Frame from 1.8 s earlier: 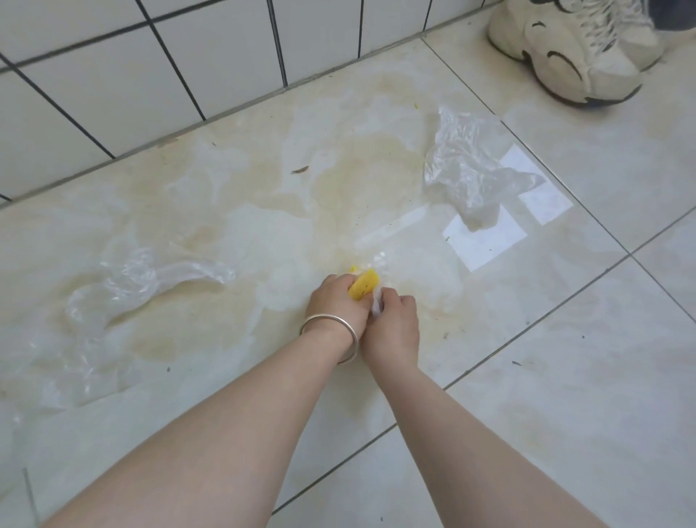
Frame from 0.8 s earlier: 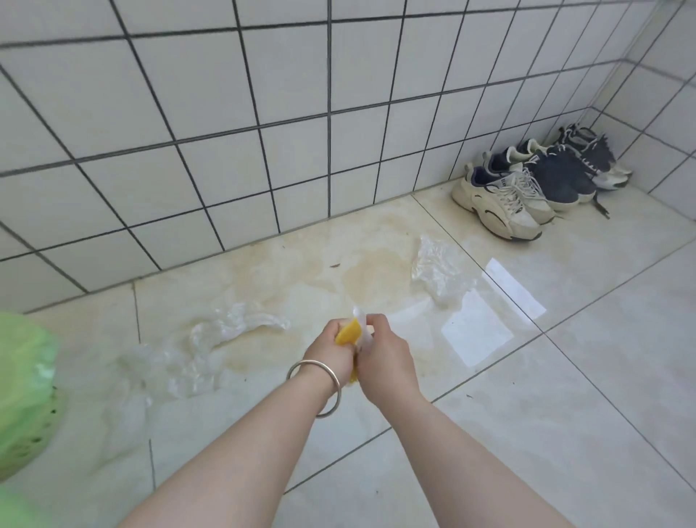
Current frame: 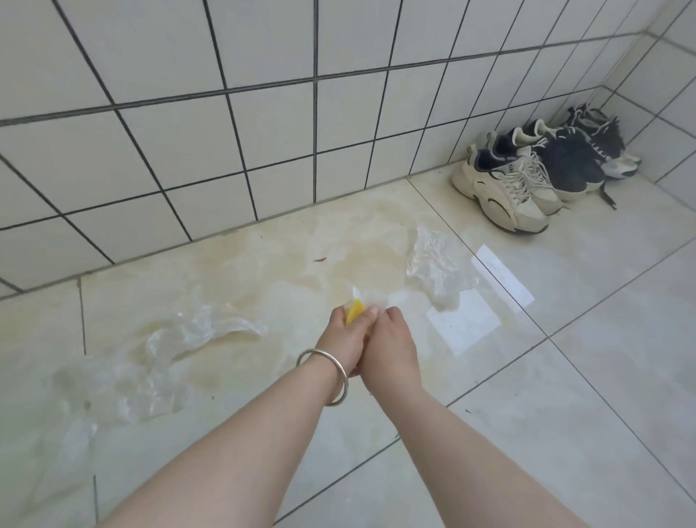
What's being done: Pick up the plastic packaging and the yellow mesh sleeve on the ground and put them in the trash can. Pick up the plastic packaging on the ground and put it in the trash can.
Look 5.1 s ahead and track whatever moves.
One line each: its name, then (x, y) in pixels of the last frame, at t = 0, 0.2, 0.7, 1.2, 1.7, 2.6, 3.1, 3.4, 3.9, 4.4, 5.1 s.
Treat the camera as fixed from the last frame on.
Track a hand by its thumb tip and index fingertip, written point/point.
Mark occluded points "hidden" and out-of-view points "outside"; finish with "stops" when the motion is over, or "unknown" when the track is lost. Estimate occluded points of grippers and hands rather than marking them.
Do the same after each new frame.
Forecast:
yellow mesh sleeve: (355, 311) (389, 292) (423, 269) (413, 278) (372, 265) outside outside outside outside outside outside
small clear plastic wrapper: (365, 303) (397, 288) (433, 278) hidden hidden hidden hidden hidden hidden hidden hidden
crumpled clear plastic bag: (438, 265) (438, 265) (442, 254) (407, 262) (383, 274) outside outside outside outside outside outside
long clear plastic packaging: (147, 365) (147, 365) (147, 365) (147, 365) (147, 365) (147, 365) (147, 365) (147, 365) (147, 365) (147, 365) (185, 355)
left hand: (377, 304)/(367, 306) (404, 296)/(399, 301) (429, 273)/(428, 284) (417, 283)/(410, 287) (376, 271)/(373, 275) outside outside outside outside (8, 373)/(31, 351) (86, 437)/(84, 364)
right hand: (367, 334)/(366, 318) (405, 315)/(396, 311) (434, 279)/(441, 264) (419, 293)/(419, 294) (380, 273)/(392, 258) outside outside outside outside (56, 322)/(54, 324) (155, 398)/(129, 349)

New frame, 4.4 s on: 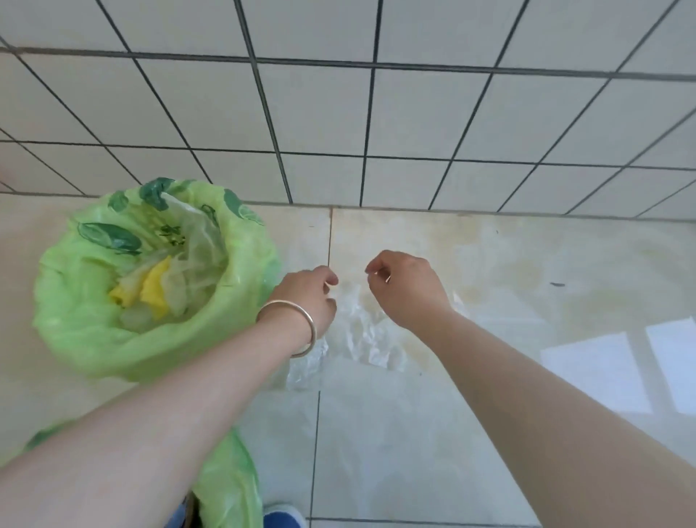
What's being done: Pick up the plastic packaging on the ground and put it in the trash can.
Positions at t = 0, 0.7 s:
long clear plastic packaging: (364, 337) (391, 309)
left hand: (327, 294)/(336, 278) (321, 352)/(333, 291)
right hand: (377, 269)/(366, 267) (372, 347)/(364, 294)

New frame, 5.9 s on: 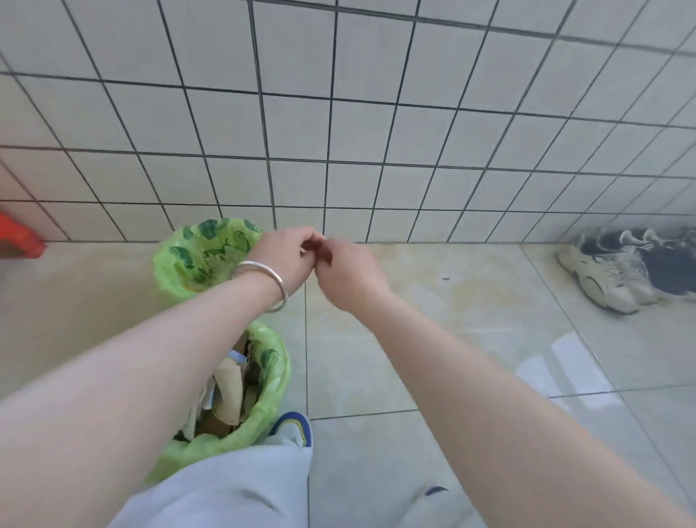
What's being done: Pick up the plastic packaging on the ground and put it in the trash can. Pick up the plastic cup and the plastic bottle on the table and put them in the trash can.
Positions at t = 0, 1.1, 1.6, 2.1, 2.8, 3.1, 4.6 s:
left hand: (318, 249)/(325, 239) (275, 274)/(282, 275) (221, 63)/(231, 71) unknown
right hand: (326, 254)/(315, 256) (282, 278)/(278, 281) (229, 52)/(230, 85) unknown

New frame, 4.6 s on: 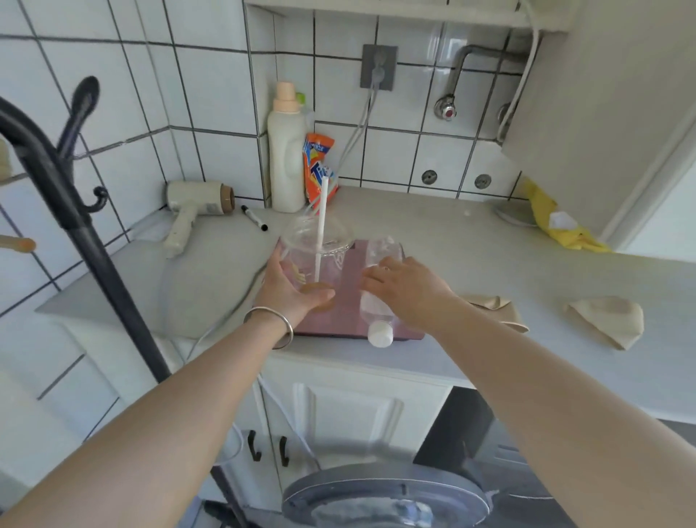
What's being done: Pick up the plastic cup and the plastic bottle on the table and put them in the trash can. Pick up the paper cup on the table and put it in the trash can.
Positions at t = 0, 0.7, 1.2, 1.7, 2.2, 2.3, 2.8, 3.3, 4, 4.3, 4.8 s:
clear plastic cup with straw: (316, 259) (550, 244) hidden hidden hidden hidden hidden hidden hidden hidden hidden
clear plastic bottle with white cap: (381, 288) (678, 288) hidden hidden hidden hidden hidden hidden hidden hidden hidden
left hand: (333, 293)/(283, 246) (554, 304)/(507, 266) unknown
right hand: (394, 289)/(357, 272) (601, 299)/(679, 277) unknown

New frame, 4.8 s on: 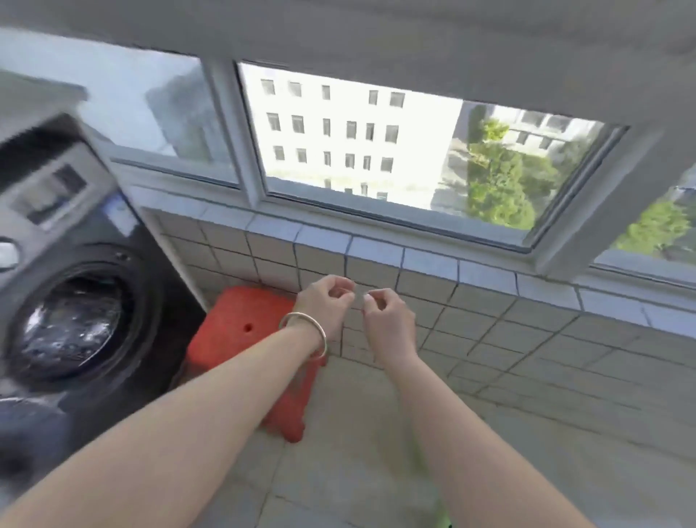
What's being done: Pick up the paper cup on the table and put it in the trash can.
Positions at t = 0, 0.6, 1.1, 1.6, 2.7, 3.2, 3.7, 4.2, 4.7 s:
flattened brown paper cup: hidden outside outside outside (181, 438) outside outside outside outside
crushed brown paper cup: hidden outside outside outside (248, 431) outside outside outside outside
left hand: (353, 295)/(357, 289) outside outside outside (192, 413)/(233, 411) outside outside outside/(476, 524) outside/(474, 525)
right hand: (368, 294)/(363, 295) outside outside outside (204, 445)/(275, 447) outside outside outside outside

